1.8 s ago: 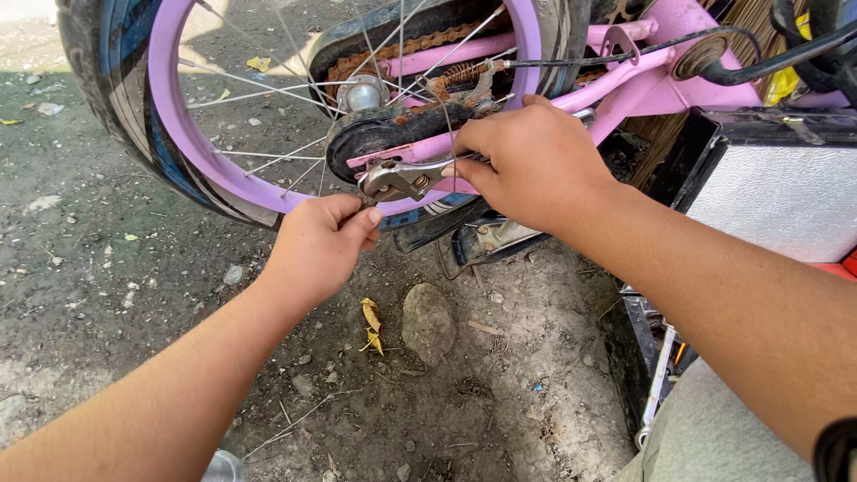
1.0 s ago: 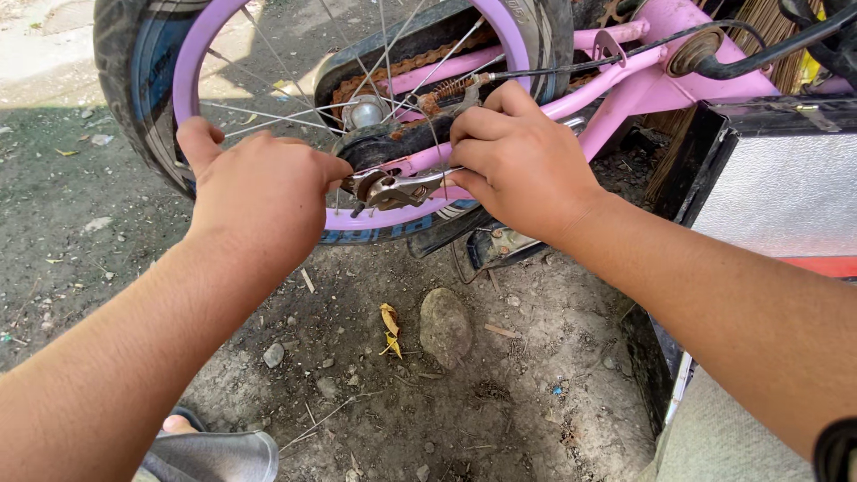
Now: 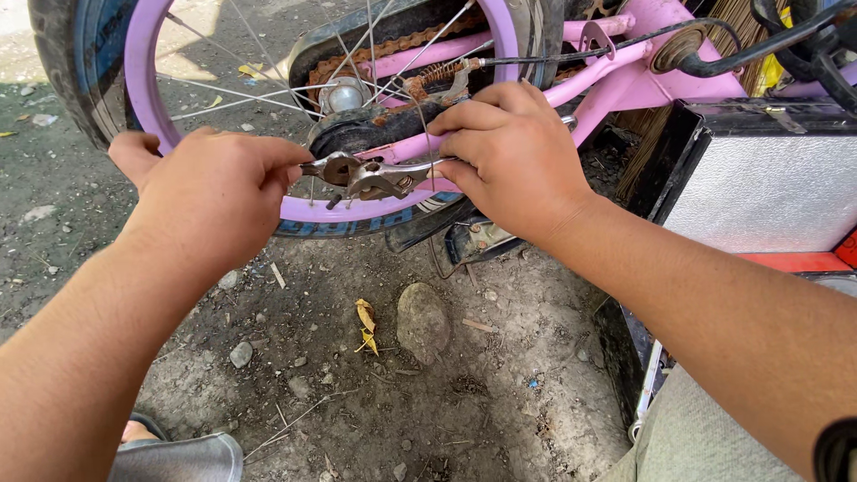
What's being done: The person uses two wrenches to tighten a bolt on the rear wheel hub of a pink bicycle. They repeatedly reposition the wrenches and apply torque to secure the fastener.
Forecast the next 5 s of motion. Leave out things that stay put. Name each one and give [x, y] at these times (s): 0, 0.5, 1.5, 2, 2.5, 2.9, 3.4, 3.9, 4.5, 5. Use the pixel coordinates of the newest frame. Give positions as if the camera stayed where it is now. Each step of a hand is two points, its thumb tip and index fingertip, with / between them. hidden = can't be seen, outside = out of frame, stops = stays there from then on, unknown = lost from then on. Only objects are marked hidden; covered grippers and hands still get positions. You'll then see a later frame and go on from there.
silver adjustable wrench: [439, 167] [437, 161] [445, 171] [438, 170] [431, 178] [437, 191] [449, 180] [448, 187] [452, 187] [456, 193]
steel double open-end wrench: [297, 169] [303, 165] [298, 155] [322, 210] [298, 201] [311, 209] [317, 201] [297, 197] [345, 229] [326, 177]
left hand: [278, 174]/[303, 177] [289, 165]/[292, 180] [294, 157]/[288, 167] [334, 218]/[337, 220] [265, 216]/[319, 189] [288, 219]/[318, 209] [290, 222]/[330, 194] [280, 210]/[353, 187] [328, 262]/[351, 210] [280, 174]/[335, 178]
right hand: [449, 171]/[447, 153] [445, 160]/[445, 147] [451, 179]/[460, 165] [441, 182]/[449, 161] [437, 195]/[446, 171] [438, 202]/[447, 182] [449, 195]/[461, 177] [457, 197]/[459, 172] [455, 203]/[461, 181] [456, 208]/[464, 185]

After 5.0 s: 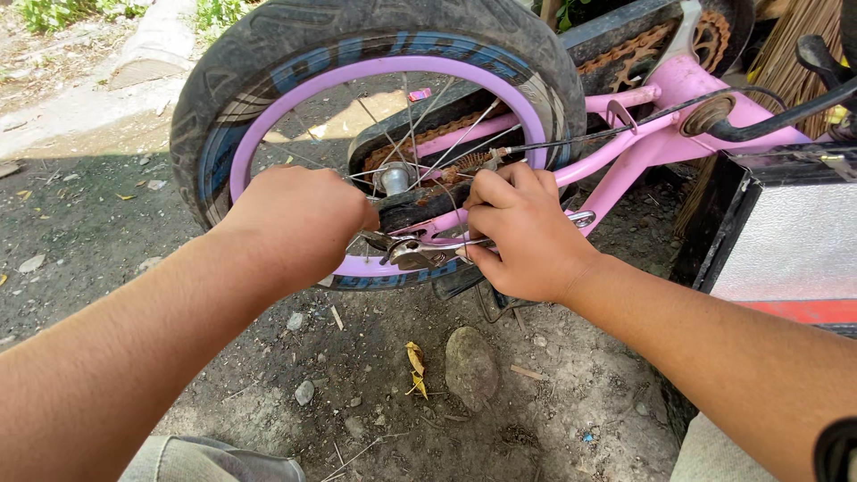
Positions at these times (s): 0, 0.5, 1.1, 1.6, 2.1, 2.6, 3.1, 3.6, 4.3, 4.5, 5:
silver adjustable wrench: [471, 244] [475, 242] [472, 240] [466, 240] [468, 239] [475, 239] [469, 240] [461, 238] [490, 221] [509, 229] [500, 231]
steel double open-end wrench: [359, 236] [370, 269] [354, 234] [349, 252] [368, 229] [380, 270] [353, 219] [367, 271] [272, 273] [280, 282] [297, 266]
left hand: [321, 237]/[367, 234] [354, 291]/[372, 270] [317, 242]/[338, 241] [340, 263]/[357, 247] [333, 227]/[351, 229] [377, 288]/[384, 275] [323, 217]/[360, 218] [363, 287]/[362, 282] [292, 270]/[299, 273] [286, 285]/[323, 251] [298, 257]/[316, 240]
right hand: [472, 257]/[478, 238] [473, 256]/[481, 239] [468, 255]/[474, 236] [468, 254]/[468, 230] [467, 255]/[475, 234] [477, 252]/[482, 227] [472, 252]/[476, 231] [467, 251]/[467, 228] [500, 232]/[505, 211] [513, 237]/[521, 222] [501, 238]/[511, 221]

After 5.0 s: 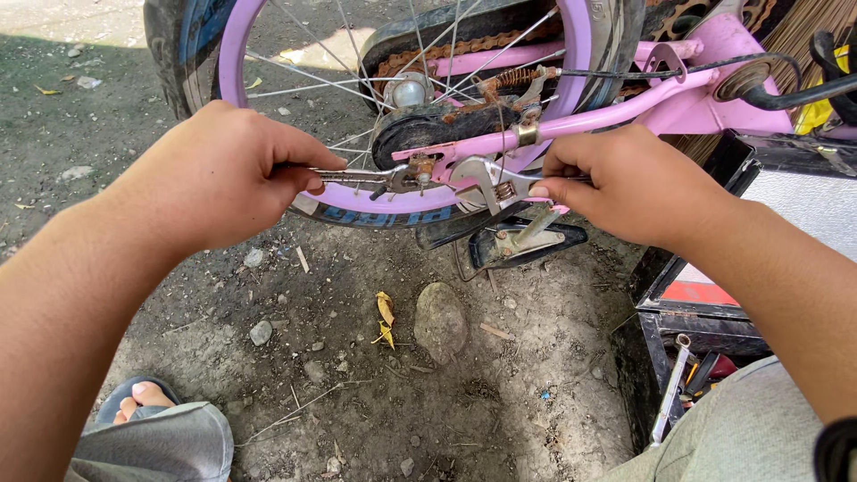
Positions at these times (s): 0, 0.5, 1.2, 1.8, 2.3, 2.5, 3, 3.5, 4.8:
silver adjustable wrench: [538, 186] [526, 191] [526, 179] [525, 172] [530, 177] [520, 171] [534, 215] [421, 281] [393, 292]
steel double open-end wrench: [332, 175] [356, 166] [357, 182] [372, 157] [366, 164] [338, 151] stops
left hand: [308, 181]/[331, 164] [347, 164]/[349, 157] [365, 153]/[328, 174] [362, 153]/[326, 133] [360, 157]/[314, 155] [363, 108]/[335, 103] [268, 34]/[256, 74] [369, 166]/[403, 218] [344, 218]/[391, 240]
right hand: [540, 193]/[550, 177] [528, 193]/[543, 181] [534, 181]/[547, 170] [535, 177]/[547, 161] [541, 180]/[550, 162] [528, 178]/[541, 162] [521, 216]/[551, 222] [391, 212]/[385, 244] [446, 158]/[418, 180]

